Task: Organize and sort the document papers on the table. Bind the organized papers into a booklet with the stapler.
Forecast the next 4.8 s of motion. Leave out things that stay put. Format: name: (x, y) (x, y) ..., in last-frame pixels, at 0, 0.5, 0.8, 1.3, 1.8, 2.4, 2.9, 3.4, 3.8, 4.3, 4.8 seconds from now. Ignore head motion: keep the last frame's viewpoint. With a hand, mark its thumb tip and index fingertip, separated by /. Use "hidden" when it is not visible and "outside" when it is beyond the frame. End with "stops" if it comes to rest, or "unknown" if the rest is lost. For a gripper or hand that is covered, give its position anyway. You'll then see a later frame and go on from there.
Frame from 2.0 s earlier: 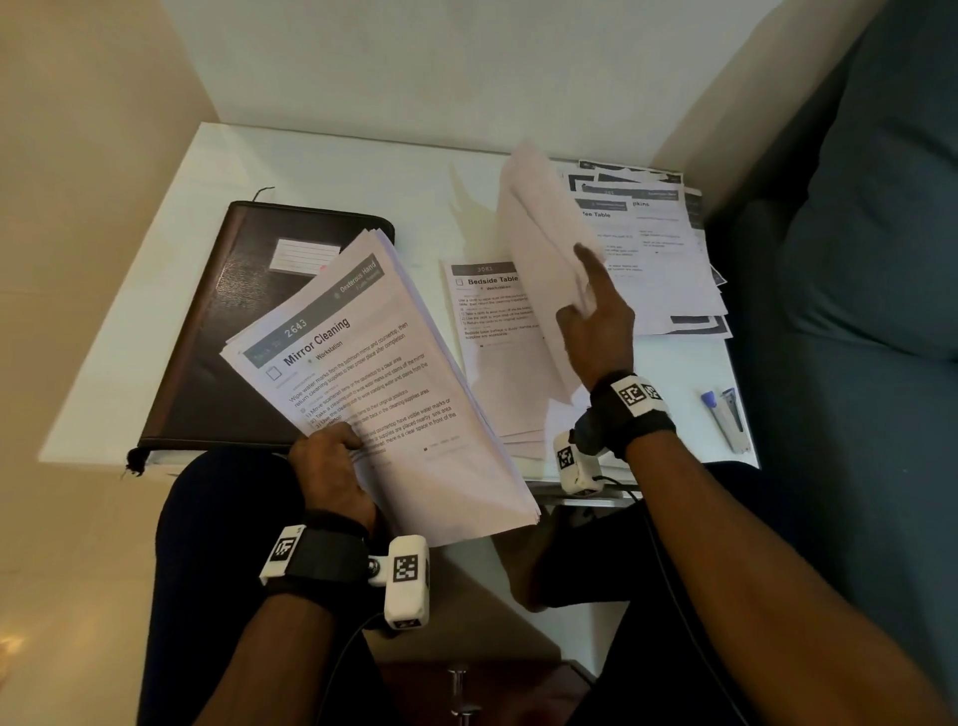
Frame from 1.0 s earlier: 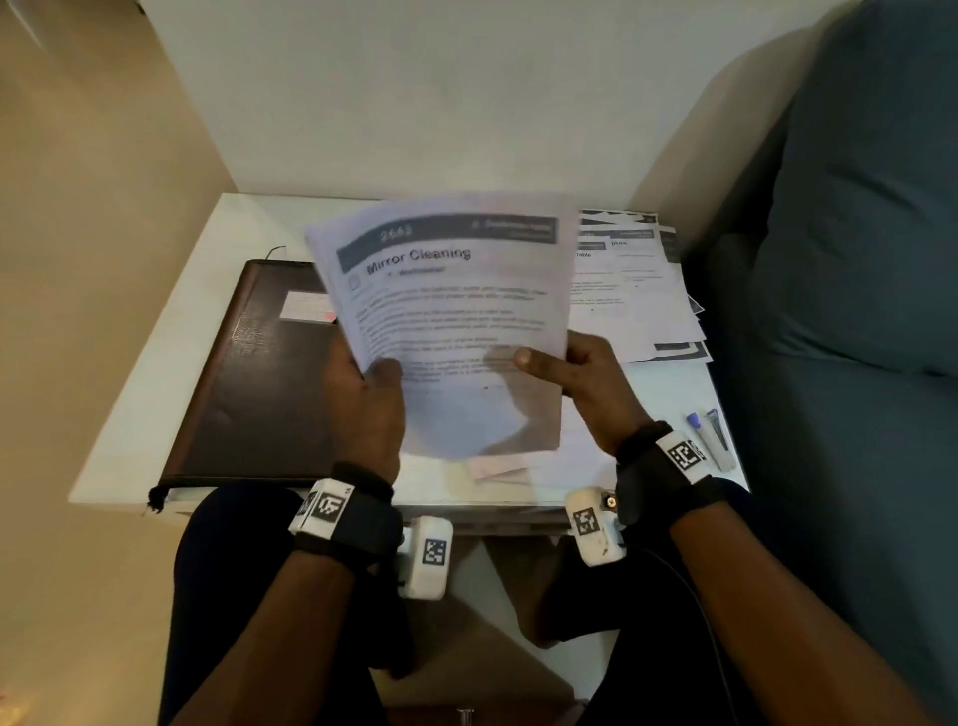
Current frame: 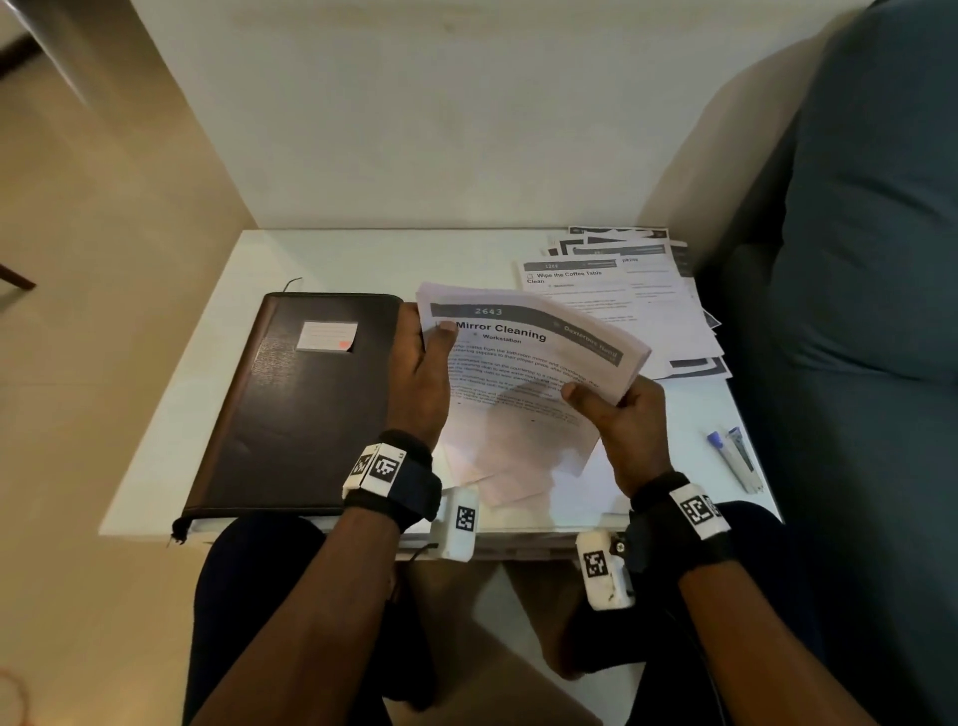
Mirror Cleaning paper stack: (516, 382) (500, 386) (519, 378) (531, 458) (542, 479) (555, 578) (581, 612) (613, 583) (610, 608) (607, 478) (539, 344)
small blue and silver stapler: (737, 458) (737, 458) (737, 458) (743, 455) (752, 395) (737, 449) (743, 470) (797, 470) (797, 478) (877, 455) (671, 370)
left hand: (447, 327)/(451, 314) (446, 338)/(432, 312) (468, 309)/(457, 296) (564, 359)/(567, 318) (590, 394)/(586, 342) (626, 447)/(618, 373) (635, 472)/(647, 396) (600, 407)/(612, 436) (615, 422)/(620, 452) (527, 303)/(537, 332) (435, 285)/(453, 289)
right hand: (567, 394)/(573, 367) (557, 399)/(555, 401) (570, 385)/(570, 375) (722, 456)/(763, 462) (742, 393)/(731, 386) (688, 430)/(653, 412) (654, 464)/(626, 430) (750, 470)/(668, 410) (737, 487)/(675, 434) (801, 478)/(736, 448) (627, 377)/(641, 379)

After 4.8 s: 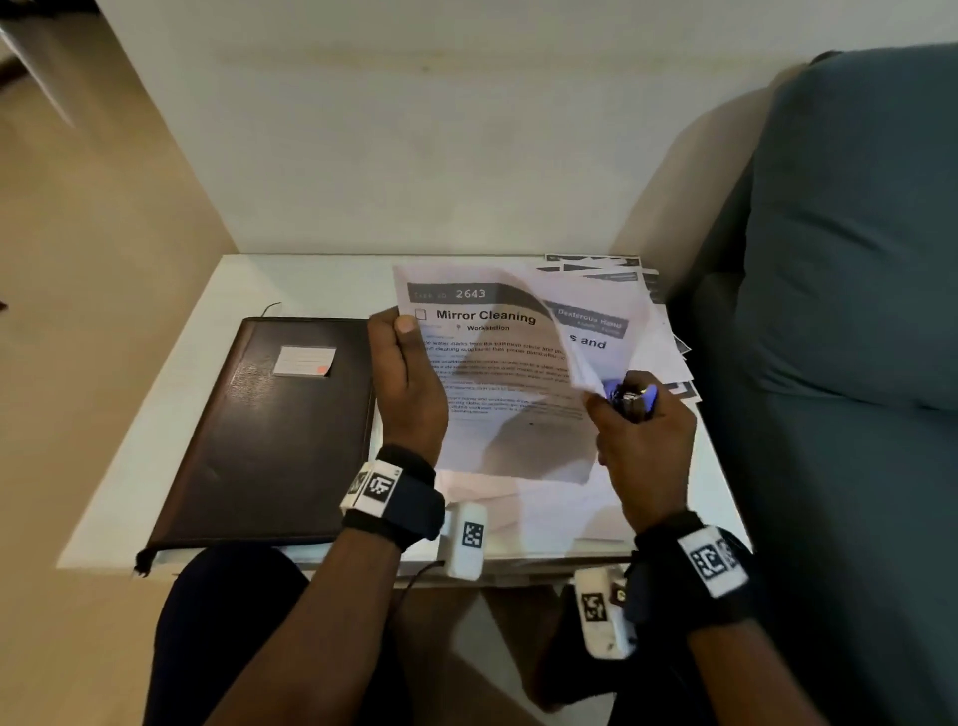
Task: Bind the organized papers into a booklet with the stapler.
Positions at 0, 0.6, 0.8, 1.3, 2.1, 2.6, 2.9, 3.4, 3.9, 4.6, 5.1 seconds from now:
Mirror Cleaning paper stack: (506, 374) (512, 401) (471, 390) (425, 555) (411, 560) (407, 552) (410, 560) (405, 555) (439, 418) (342, 384) (302, 402)
small blue and silver stapler: (632, 400) (619, 417) (688, 408) (661, 455) (637, 516) (636, 510) (625, 511) (630, 493) (616, 485) (422, 394) (368, 405)
left hand: (404, 317)/(422, 321) (433, 342)/(438, 343) (428, 289)/(434, 301) (529, 450)/(573, 447) (543, 482)/(584, 452) (542, 476)/(574, 445) (545, 488)/(579, 457) (533, 471)/(555, 436) (329, 298)/(312, 258) (286, 420)/(291, 398) (247, 418)/(208, 407)
right hand: (591, 405)/(603, 408) (577, 406)/(595, 410) (654, 386)/(653, 375) (639, 450)/(618, 432) (599, 523)/(583, 507) (603, 518)/(579, 493) (594, 515)/(577, 509) (614, 539)/(568, 463) (613, 421)/(556, 432) (396, 412)/(397, 397) (350, 412)/(371, 427)

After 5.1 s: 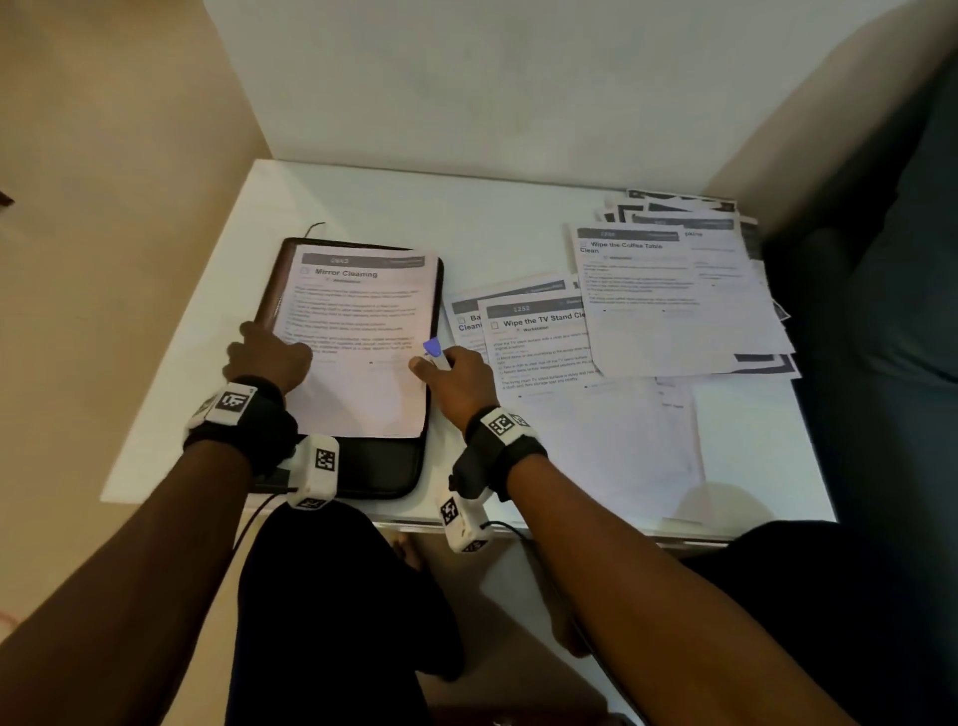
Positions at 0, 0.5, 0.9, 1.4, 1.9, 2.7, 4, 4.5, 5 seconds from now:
small blue and silver stapler: (437, 353) (679, 379) (717, 423) (759, 470) stops
Wipe the Coffee Table sheet: (650, 299) (650, 299) (650, 299) (650, 299) (650, 299) (650, 299) (580, 424) (544, 415) (523, 426)
Wipe the TV Stand sheet: (561, 382) (561, 382) (570, 388) (572, 387) (551, 388) (576, 405) (641, 342) (641, 342) (645, 381)
left hand: (298, 355)/(253, 338) (548, 388)/(544, 376) (642, 452)/(638, 437) (547, 428)/(543, 407) (521, 444)/(501, 394) (496, 430)/(496, 395) (532, 429)/(524, 409) (497, 469)/(513, 433) (469, 474)/(476, 436)
right hand: (415, 359)/(439, 378) (649, 371)/(649, 392) (751, 457)/(752, 458) (662, 407)/(684, 393) (591, 411)/(645, 393) (638, 402)/(648, 389) (540, 526)/(531, 516) (614, 429)/(625, 413) (609, 423)/(657, 396)

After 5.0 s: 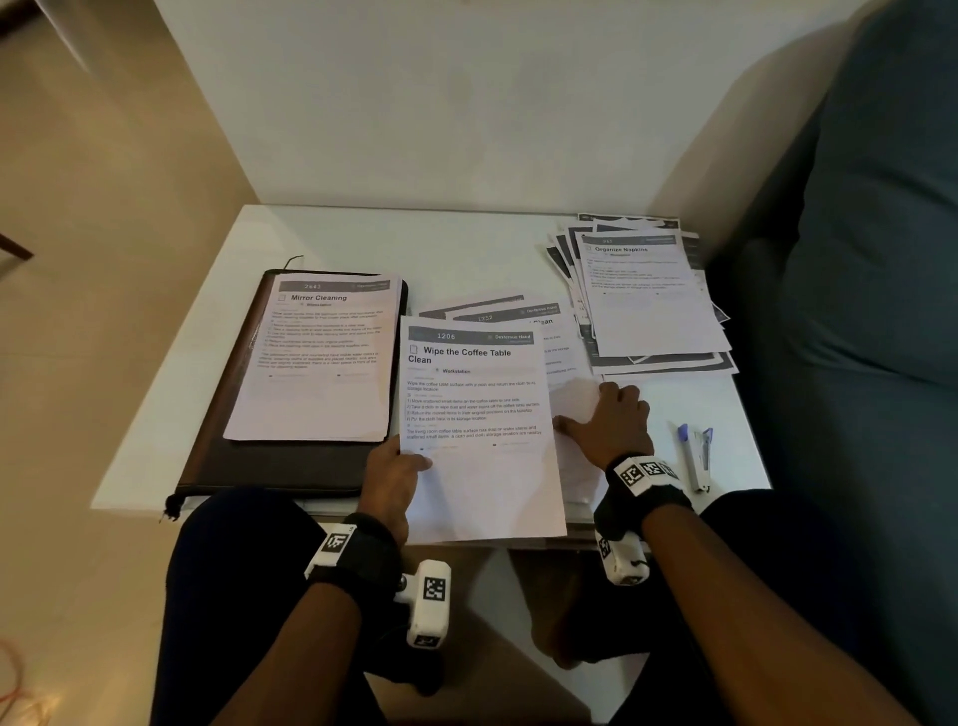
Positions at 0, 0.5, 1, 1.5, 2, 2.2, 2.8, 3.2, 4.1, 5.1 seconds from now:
Wipe the Coffee Table sheet: (479, 427) (451, 447) (466, 437) (482, 426) (498, 469) (493, 468) (464, 478) (467, 473) (526, 394) (510, 414)
Wipe the TV Stand sheet: (557, 367) (551, 390) (556, 383) (564, 399) hidden hidden hidden hidden hidden hidden
Organize Napkins sheet: (644, 292) (644, 292) (644, 292) (644, 292) (644, 292) (644, 292) (644, 292) (644, 292) (651, 280) (690, 288)
Bathroom Counter Cleaning sheet: (472, 307) (472, 307) (472, 307) (472, 307) (472, 307) (472, 307) (506, 369) (509, 369) (486, 321) (486, 321)
left hand: (424, 469)/(431, 435) (402, 485)/(407, 467) (413, 476)/(422, 455) (424, 466)/(431, 431) (434, 493)/(428, 470) (424, 479)/(423, 456) (397, 478)/(398, 466) (399, 477)/(402, 455) (472, 397)/(473, 370) (452, 428)/(452, 407)
right hand: (556, 420)/(602, 394) (569, 426)/(606, 389) (600, 433)/(592, 412) (566, 474)/(558, 450) (537, 480)/(533, 458) (539, 472)/(531, 452) (531, 429)/(583, 397) (541, 425)/(577, 396) (661, 331)/(719, 315) (747, 348)/(743, 337)

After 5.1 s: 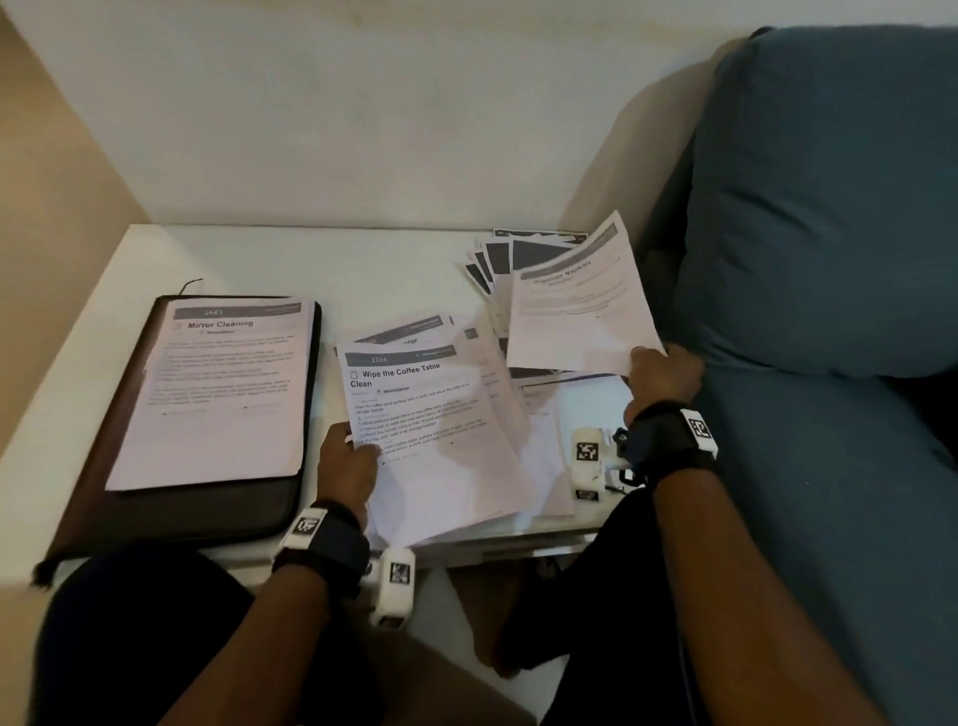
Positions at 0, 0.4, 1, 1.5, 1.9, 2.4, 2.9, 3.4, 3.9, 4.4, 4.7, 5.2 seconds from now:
small blue and silver stapler: (610, 461) (610, 461) (610, 461) (610, 461) (610, 461) (610, 461) (610, 461) (610, 461) (610, 461) (610, 461) (610, 461) (602, 442)
Wipe the Coffee Table sheet: (434, 434) (417, 444) hidden hidden hidden hidden hidden hidden hidden hidden hidden hidden
Organize Napkins sheet: (581, 307) (491, 381) (406, 455) (412, 431) (414, 353) (419, 373) (430, 379) (432, 414) (463, 502) (483, 521) (478, 508) (460, 486)
left hand: (372, 455)/(371, 432) (339, 420)/(367, 429) (354, 385)/(379, 411) (363, 418)/(364, 402) (354, 358)/(340, 343) (374, 386)/(355, 364) (378, 400)/(367, 375) (420, 350)/(419, 256) (487, 363)/(485, 359) (497, 400)/(493, 396) (498, 394)/(493, 394) (473, 362)/(468, 364)
right hand: (644, 355)/(641, 345) (522, 461)/(518, 450) (494, 473)/(494, 460) (488, 441)/(522, 409) (477, 385)/(476, 352) (464, 412)/(467, 387) (467, 419)/(471, 397) (467, 427)/(471, 417) (474, 429)/(472, 419) (475, 432)/(481, 412) (472, 428)/(479, 400) (571, 389)/(552, 388)

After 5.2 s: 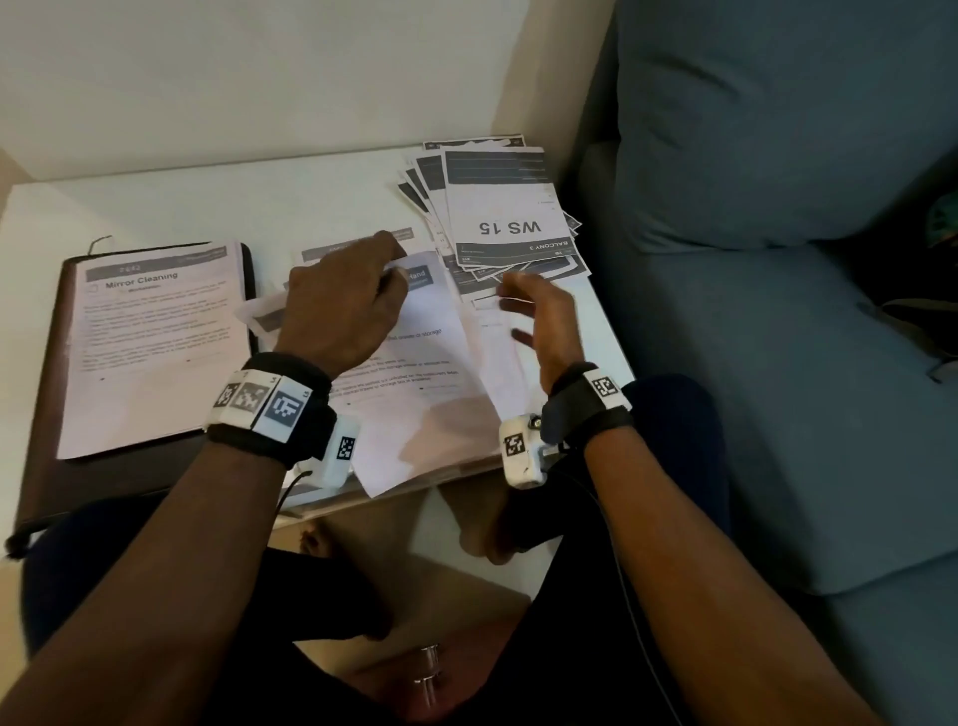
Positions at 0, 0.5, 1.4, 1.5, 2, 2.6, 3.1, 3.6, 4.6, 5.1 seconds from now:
small blue and silver stapler: (553, 340) (544, 322) (418, 293) (413, 299) (410, 304) (445, 289) (452, 359) (309, 269) (242, 287) (439, 308)
Organize Napkins sheet: (392, 377) (365, 383) (323, 451) (313, 473) (312, 497) (304, 501) (255, 431) (149, 339) (148, 348) (143, 356)
left hand: (400, 266)/(397, 271) (366, 286)/(371, 287) (348, 280)/(346, 290) (344, 282)/(339, 292) (329, 290)/(324, 289) (315, 278)/(323, 286) (228, 248)/(229, 228) (164, 378)/(153, 333) (75, 365)/(56, 360) (361, 345)/(354, 339)
right hand: (509, 286)/(492, 289) (542, 319)/(557, 319) (394, 298)/(384, 240) (389, 295)/(375, 255) (382, 299)/(369, 259) (370, 349)/(386, 253) (398, 371)/(380, 355) (276, 302)/(258, 289) (237, 306)/(251, 314) (441, 302)/(448, 327)

